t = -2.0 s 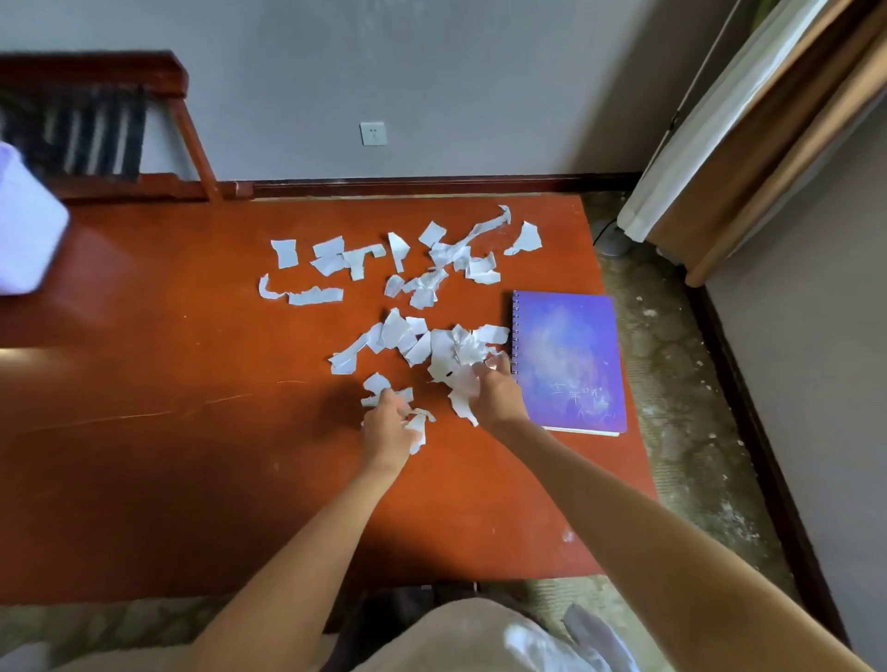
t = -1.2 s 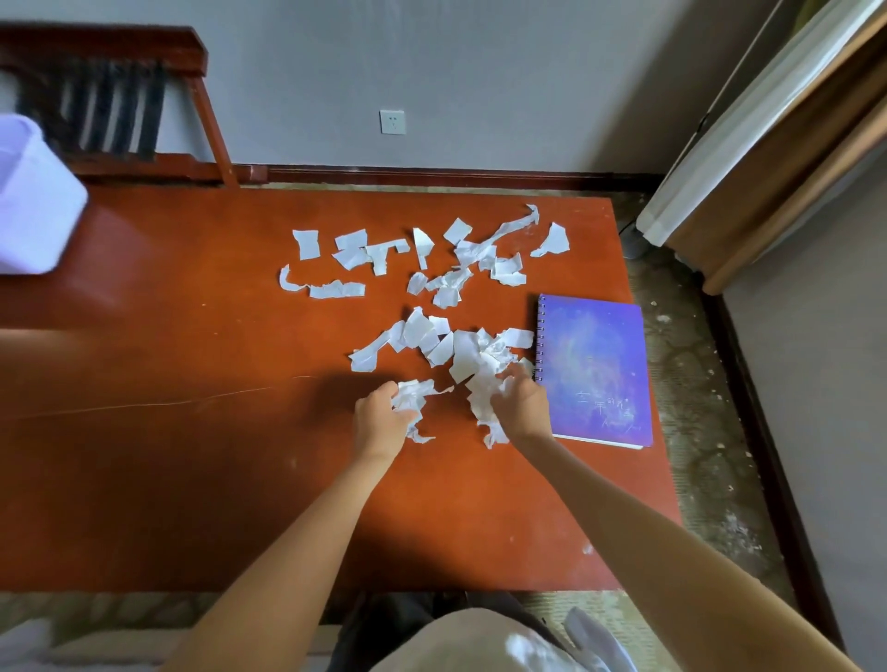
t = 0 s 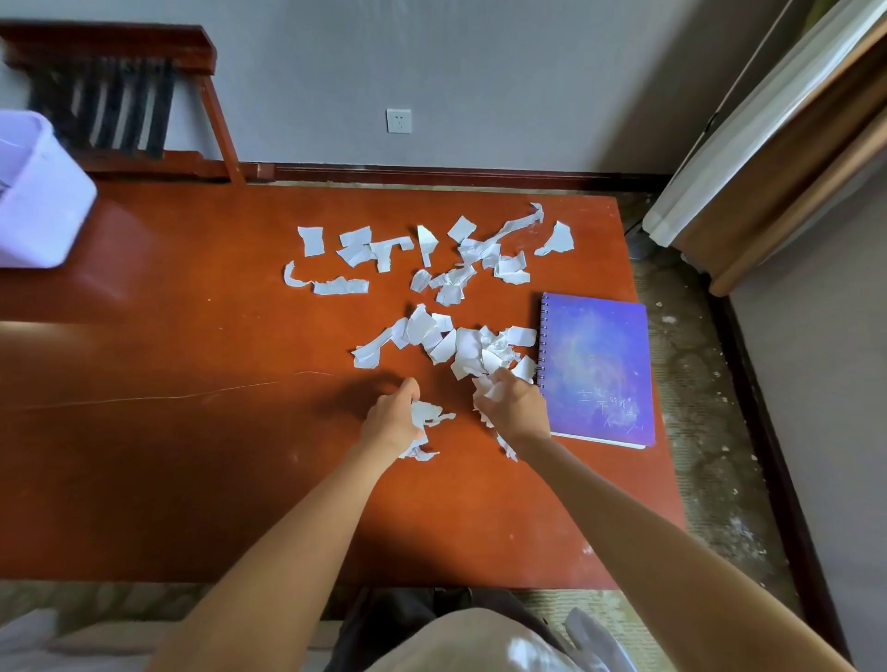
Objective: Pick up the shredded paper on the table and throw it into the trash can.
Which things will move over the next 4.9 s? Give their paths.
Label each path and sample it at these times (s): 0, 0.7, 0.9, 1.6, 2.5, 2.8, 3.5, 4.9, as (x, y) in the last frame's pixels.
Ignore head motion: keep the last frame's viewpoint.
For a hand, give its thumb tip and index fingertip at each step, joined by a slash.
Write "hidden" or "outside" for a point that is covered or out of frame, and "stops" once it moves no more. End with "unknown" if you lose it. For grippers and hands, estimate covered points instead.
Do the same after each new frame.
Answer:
bunch of white paper scraps: (424, 424) (384, 411) (350, 397) outside outside outside outside hidden
bunch of white paper scraps: (491, 394) (477, 388) (455, 379) (118, 355) outside outside outside hidden
left hand: (418, 427)/(416, 396) (376, 396)/(366, 393) (339, 382)/(331, 387) outside outside outside outside outside
right hand: (482, 389)/(492, 382) (457, 366)/(474, 376) (438, 355)/(453, 365) (95, 336)/(125, 347) outside outside outside outside

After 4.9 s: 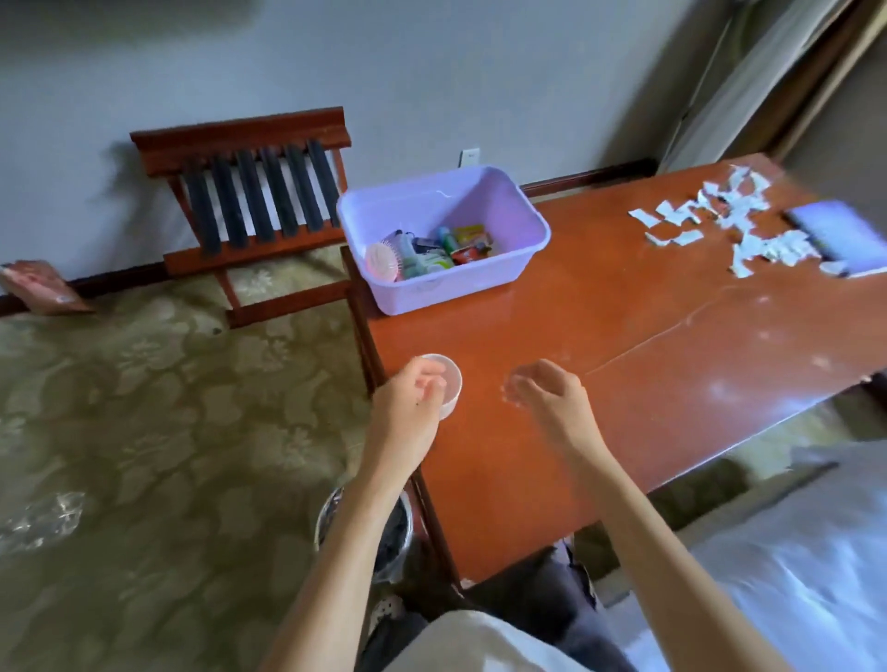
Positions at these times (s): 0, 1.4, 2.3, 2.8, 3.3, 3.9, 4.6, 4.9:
bunch of white paper scraps: (747, 252) (747, 252) (744, 261) (747, 263) (732, 271) (729, 283) (755, 275) (757, 272)
bunch of white paper scraps: (790, 248) (790, 248) (792, 250) (782, 252) (787, 248) (773, 256) (808, 243) (804, 246)
left hand: (435, 377)/(447, 371) (784, 266)/(770, 265) (790, 256)/(753, 224) (779, 255)/(757, 240) (757, 258)/(736, 252) (754, 271)/(728, 266) (778, 266)/(754, 248) (775, 261)/(766, 253)
right hand: (515, 382)/(506, 383) (852, 265)/(838, 257) (810, 252)/(801, 230) (789, 255)/(784, 246) (805, 252)/(785, 243) (793, 261)/(781, 251) (820, 251)/(799, 228) (823, 251)/(805, 239)

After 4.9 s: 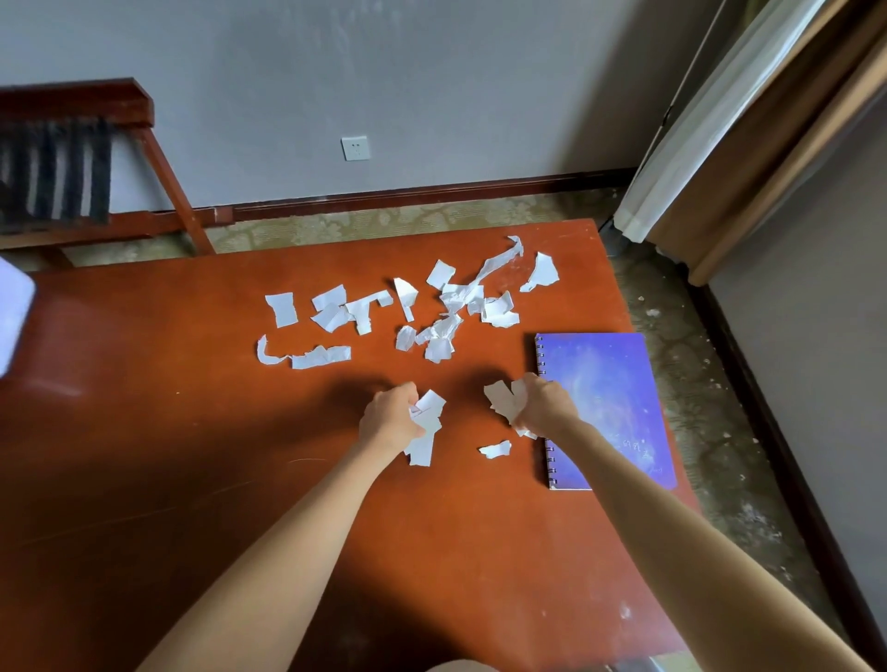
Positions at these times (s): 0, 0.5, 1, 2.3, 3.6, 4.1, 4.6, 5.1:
bunch of white paper scraps: (423, 425) (424, 442) (420, 453) (412, 451) (457, 484) (287, 501) outside outside
bunch of white paper scraps: (509, 403) (495, 443) (497, 435) (467, 412) (518, 453) (380, 452) (41, 500) outside
left hand: (421, 425)/(413, 408) (426, 440)/(408, 421) (423, 449)/(403, 434) (414, 450)/(394, 437) (461, 480)/(441, 473) (289, 496)/(269, 485) outside outside
right hand: (521, 424)/(526, 389) (509, 454)/(500, 451) (516, 437)/(510, 445) (478, 427)/(479, 407) (521, 479)/(521, 460) (362, 473)/(376, 462) outside outside

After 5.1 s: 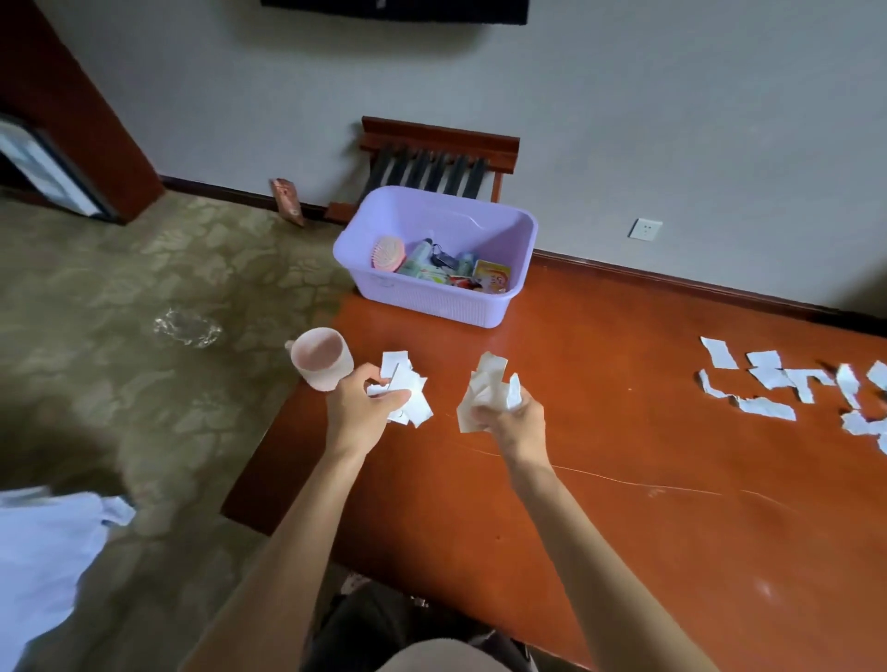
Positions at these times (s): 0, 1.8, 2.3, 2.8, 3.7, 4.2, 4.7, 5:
bunch of white paper scraps: (488, 392) (300, 448) (295, 457) hidden hidden hidden hidden hidden
bunch of white paper scraps: (755, 381) (755, 381) (755, 381) (755, 381) (755, 381) (755, 381) (703, 391) (692, 399)
bunch of white paper scraps: (868, 424) (868, 424) (868, 424) (868, 424) (868, 424) (868, 424) (868, 424) (723, 427)
left hand: (404, 388)/(388, 384) (256, 421)/(257, 424) (261, 441)/(260, 439) (220, 399)/(223, 398) (388, 380)/(399, 388) (660, 414)/(664, 408) (717, 378)/(706, 366) (713, 384)/(703, 381)
right hand: (480, 398)/(480, 395) (285, 452)/(294, 454) (287, 460)/(298, 461) (255, 433)/(260, 434) (448, 451)/(441, 434) (735, 475)/(729, 456) (760, 414)/(755, 383) (768, 404)/(762, 405)

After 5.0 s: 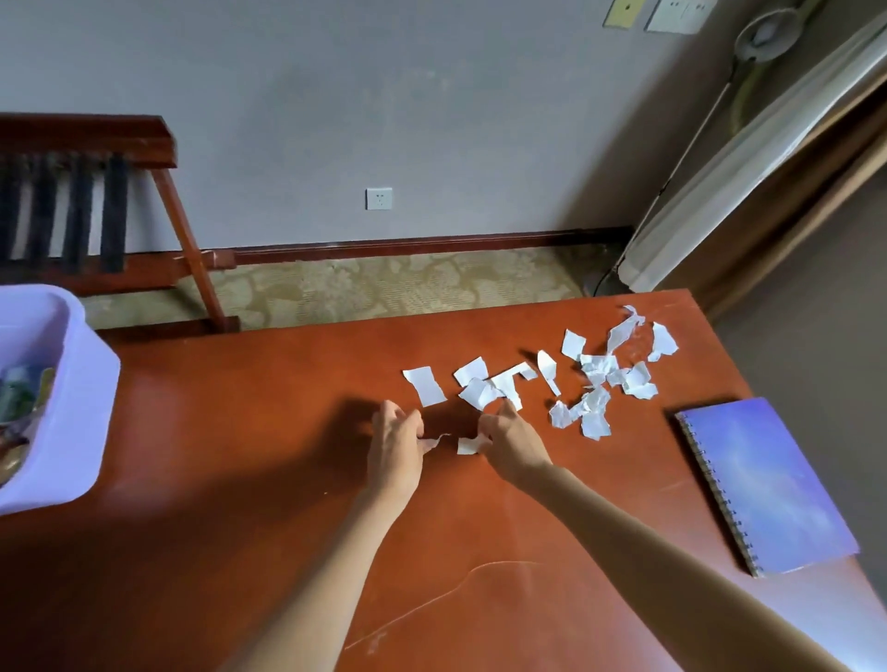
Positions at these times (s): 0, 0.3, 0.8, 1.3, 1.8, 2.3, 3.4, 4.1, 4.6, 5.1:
bunch of white paper scraps: (427, 442) (419, 391) (426, 396) (499, 387) (506, 384) (521, 382) (519, 433) (541, 424) (561, 356) (563, 354)
bunch of white paper scraps: (473, 443) (476, 389) (466, 400) (554, 412) (546, 415) (570, 406) (581, 434) (612, 400) (606, 425) (619, 407)
left hand: (429, 436)/(419, 436) (433, 401)/(424, 391) (444, 397)/(433, 390) (507, 388)/(490, 372) (534, 398)/(499, 365) (545, 388)/(532, 383) (550, 448)/(527, 433) (551, 435)/(560, 435) (587, 370)/(562, 334) (583, 364)/(570, 337)
right hand: (486, 436)/(484, 435) (495, 383)/(493, 366) (476, 398)/(485, 393) (579, 410)/(577, 407) (551, 408)/(590, 387) (586, 398)/(588, 382) (588, 427)/(619, 431) (630, 394)/(653, 386) (630, 415)/(627, 407) (648, 392)/(646, 390)

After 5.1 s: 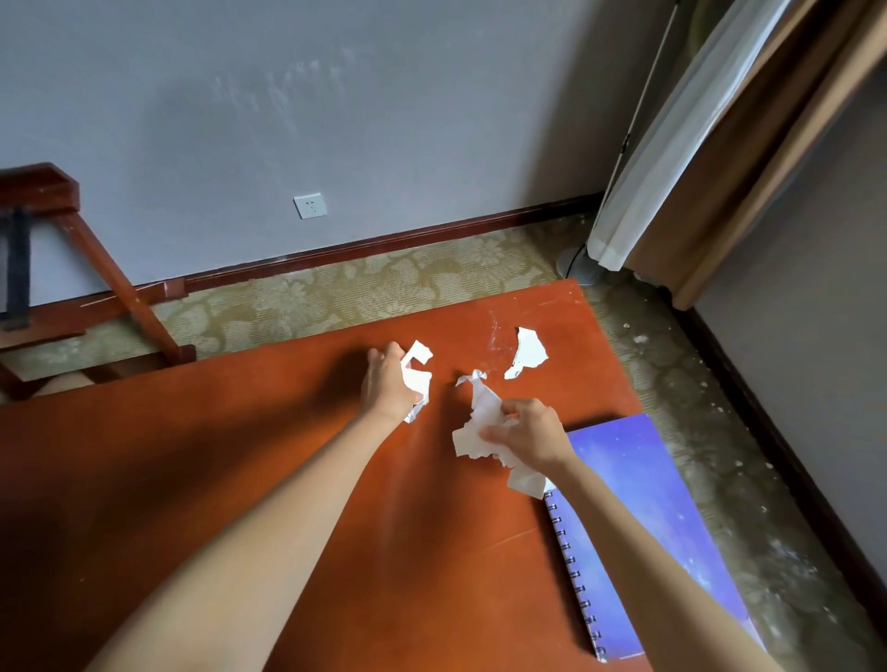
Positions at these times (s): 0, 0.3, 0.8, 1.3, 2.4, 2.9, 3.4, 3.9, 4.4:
bunch of white paper scraps: (416, 377) (430, 379) (521, 354) (532, 347) outside outside outside outside outside
bunch of white paper scraps: (488, 434) (512, 410) (554, 402) (551, 406) outside outside outside outside outside
left hand: (416, 393)/(403, 362) (437, 388)/(421, 363) (523, 371)/(520, 318) (520, 351)/(519, 333) outside outside outside outside outside
right hand: (481, 426)/(490, 420) (504, 401)/(516, 411) (549, 403)/(573, 406) (552, 400)/(569, 406) outside outside outside outside outside

